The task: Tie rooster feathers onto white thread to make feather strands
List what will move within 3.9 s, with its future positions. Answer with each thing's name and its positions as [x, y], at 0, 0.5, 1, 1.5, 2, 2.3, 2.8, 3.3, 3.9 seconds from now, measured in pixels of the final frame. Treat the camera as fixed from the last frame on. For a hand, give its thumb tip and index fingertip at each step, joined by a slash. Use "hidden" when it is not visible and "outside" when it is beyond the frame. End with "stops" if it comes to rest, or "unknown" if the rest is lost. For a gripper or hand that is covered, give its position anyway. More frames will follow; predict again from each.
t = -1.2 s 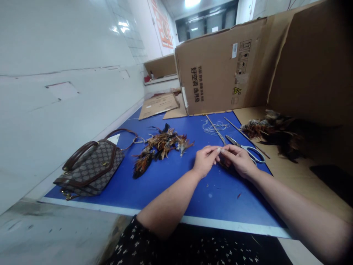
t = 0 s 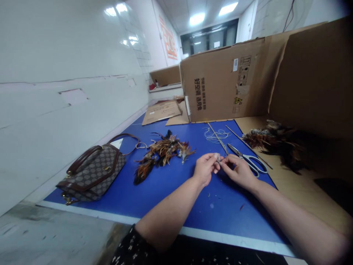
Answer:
small feather bundle with thread: [217, 158] [220, 159] [221, 160] [221, 160] [220, 166] [222, 166] [219, 160] [217, 161] [220, 158]
left hand: [218, 155]/[220, 156] [220, 155]/[221, 156] [223, 159]/[222, 160] [223, 160]/[224, 163] [224, 166]/[221, 170] [226, 166]/[223, 172] [221, 159]/[221, 162] [220, 159]/[220, 161] [219, 157]/[222, 158]
right hand: [221, 163]/[222, 167] [222, 163]/[224, 167] [224, 161]/[224, 164] [225, 160]/[222, 158] [226, 164]/[218, 163] [226, 164]/[224, 167] [226, 162]/[219, 156] [225, 164]/[218, 154] [222, 163]/[224, 171]

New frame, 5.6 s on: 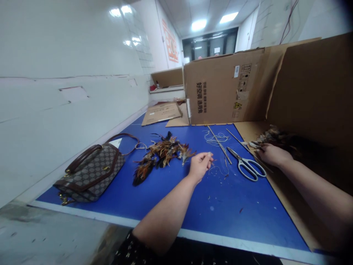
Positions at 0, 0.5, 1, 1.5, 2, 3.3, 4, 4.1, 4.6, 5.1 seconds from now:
small feather bundle with thread: [211, 159] [212, 159] [211, 158] [213, 158] [218, 161] [220, 165] [215, 160] [215, 159] [214, 159] [211, 159]
left hand: [212, 154]/[213, 157] [212, 154]/[213, 157] [212, 154]/[213, 156] [216, 156]/[218, 158] [220, 159]/[220, 162] [223, 164]/[222, 169] [219, 159]/[220, 159] [219, 160]/[219, 158] [217, 156]/[217, 157] [213, 152]/[213, 156]
right hand: [257, 148]/[260, 150] [254, 142]/[255, 146] [244, 139]/[246, 143] [219, 158]/[221, 162] [218, 161]/[220, 168] [251, 154]/[257, 157] [222, 168]/[220, 168] [223, 167]/[222, 167] [220, 171]/[221, 173] [219, 177]/[217, 175]

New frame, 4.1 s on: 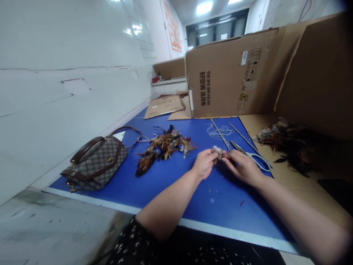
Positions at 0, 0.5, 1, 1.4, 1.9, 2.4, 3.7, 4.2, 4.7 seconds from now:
small feather bundle with thread: [217, 152] [216, 152] [213, 153] [213, 154] [222, 157] [224, 160] [225, 159] [224, 159] [222, 156]
rooster feather with pale fluff: hidden hidden hidden hidden hidden hidden hidden [266, 134] [250, 137]
left hand: [221, 153]/[221, 152] [219, 149]/[219, 150] [214, 146]/[215, 150] [215, 146]/[215, 151] [225, 155]/[227, 158] [227, 160]/[227, 162] [227, 158]/[227, 160] [227, 158]/[227, 160] [225, 155]/[226, 157]
right hand: [225, 161]/[224, 161] [222, 165]/[222, 167] [221, 170]/[218, 168] [219, 175]/[211, 173] [227, 156]/[225, 156] [228, 157]/[224, 155] [257, 142]/[255, 143] [268, 137]/[270, 137] [251, 139]/[250, 141]

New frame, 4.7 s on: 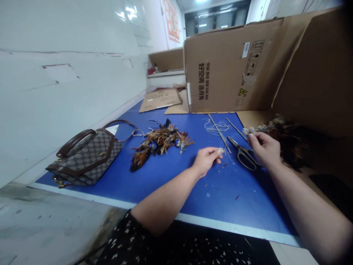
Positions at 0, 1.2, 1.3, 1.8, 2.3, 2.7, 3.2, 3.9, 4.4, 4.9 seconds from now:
small feather bundle with thread: [220, 152] [226, 150] [226, 150] [218, 147] [222, 147] [224, 147] [225, 147] [219, 149] [218, 149] [219, 152]
rooster feather with pale fluff: [248, 132] [226, 143] [226, 143] [223, 145] hidden hidden hidden hidden hidden hidden
left hand: [223, 151]/[223, 153] [227, 152]/[229, 149] [227, 152]/[229, 149] [218, 145]/[218, 145] [221, 148]/[221, 146] [222, 149]/[224, 147] [225, 150]/[227, 148] [218, 145]/[220, 146] [219, 146]/[219, 146] [224, 149]/[224, 150]
right hand: [250, 135]/[248, 137] [232, 144]/[228, 157] [232, 144]/[228, 158] [225, 148]/[223, 157] [224, 150]/[222, 157] [223, 151]/[222, 155] [224, 149]/[226, 158] [219, 154]/[219, 162] [217, 155]/[220, 165] [224, 151]/[223, 146]

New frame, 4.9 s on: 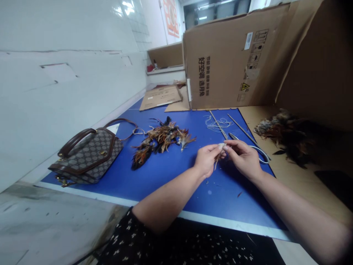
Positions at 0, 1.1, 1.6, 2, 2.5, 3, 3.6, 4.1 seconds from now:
small feather bundle with thread: [221, 149] [221, 155] [224, 154] [224, 156] [221, 151] [219, 153] [220, 150] [223, 149]
left hand: [225, 146]/[226, 147] [227, 152]/[226, 154] [224, 148]/[225, 150] [229, 155]/[230, 153] [225, 147]/[223, 153] [225, 149]/[223, 155] [222, 145]/[223, 146] [225, 148]/[229, 148]
right hand: [225, 148]/[225, 143] [228, 153]/[220, 147] [231, 149]/[230, 152] [228, 153]/[227, 156] [230, 150]/[225, 141] [227, 152]/[219, 145] [222, 154]/[218, 140] [224, 152]/[221, 157]

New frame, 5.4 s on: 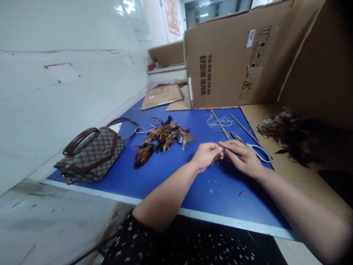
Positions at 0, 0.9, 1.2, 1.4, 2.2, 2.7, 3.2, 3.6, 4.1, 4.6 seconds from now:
small feather bundle with thread: [220, 151] [213, 139] [213, 141] [217, 143] [221, 152] [223, 150] [222, 148] [218, 142] [223, 149] [218, 144]
left hand: [226, 148]/[223, 155] [214, 137]/[216, 137] [216, 138]/[217, 141] [221, 142]/[220, 146] [225, 152]/[221, 157] [227, 150]/[224, 154] [225, 148]/[224, 151] [221, 142]/[221, 145] [228, 147]/[226, 151] [222, 144]/[221, 147]
right hand: [228, 151]/[219, 144] [218, 154]/[217, 156] [226, 147]/[223, 148] [230, 146]/[225, 142] [226, 151]/[221, 150] [228, 148]/[225, 148] [227, 148]/[222, 146] [232, 145]/[227, 138] [229, 149]/[225, 137] [230, 148]/[226, 137]

